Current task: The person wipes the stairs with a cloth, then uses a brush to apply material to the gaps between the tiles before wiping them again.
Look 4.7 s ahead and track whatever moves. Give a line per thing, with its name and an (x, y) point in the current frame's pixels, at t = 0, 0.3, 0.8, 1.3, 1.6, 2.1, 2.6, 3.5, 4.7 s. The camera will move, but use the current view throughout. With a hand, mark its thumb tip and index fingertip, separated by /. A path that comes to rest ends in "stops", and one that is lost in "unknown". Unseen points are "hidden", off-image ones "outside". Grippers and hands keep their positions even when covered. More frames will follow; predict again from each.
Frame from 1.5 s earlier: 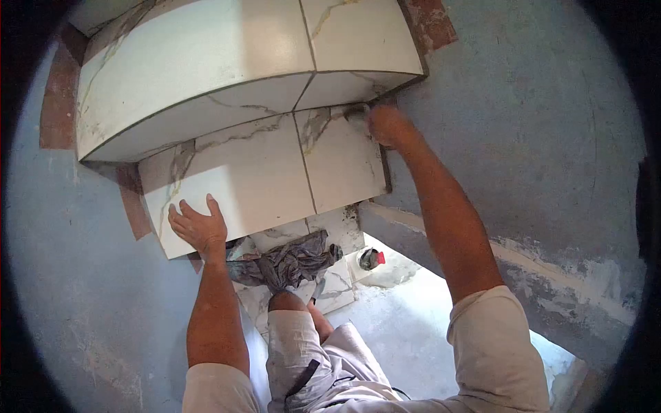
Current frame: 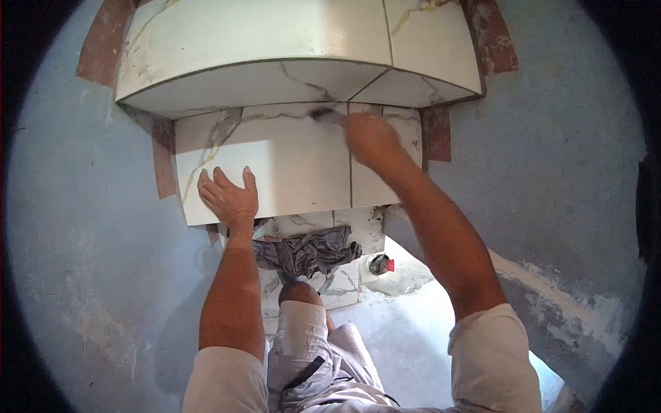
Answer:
small paintbrush with dark bristles: (334, 118) (354, 112) (362, 169) (360, 229) (422, 123) (426, 145) (424, 193) (419, 127) (341, 132)
right hand: (359, 128)/(362, 128) (379, 131)/(380, 131) (377, 189)/(379, 189) (380, 228)/(378, 225) (429, 143)/(431, 144) (437, 163)/(437, 163) (429, 209)/(430, 211) (430, 148)/(428, 152) (370, 148)/(371, 142)

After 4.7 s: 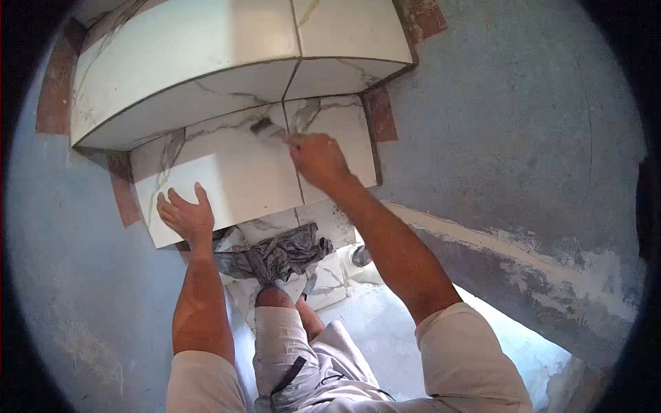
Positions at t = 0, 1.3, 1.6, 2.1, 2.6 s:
small paintbrush with dark bristles: (275, 132) (149, 154) (141, 229) (144, 188) (151, 205)
left hand: (196, 184)/(168, 187) (197, 187)/(167, 187) (220, 214)/(194, 205) (276, 281)/(260, 265) (285, 260)/(268, 238)
right hand: (306, 141)/(307, 136) (161, 176)/(172, 172) (144, 216)/(150, 213) (159, 206)/(166, 199) (168, 216)/(174, 211)

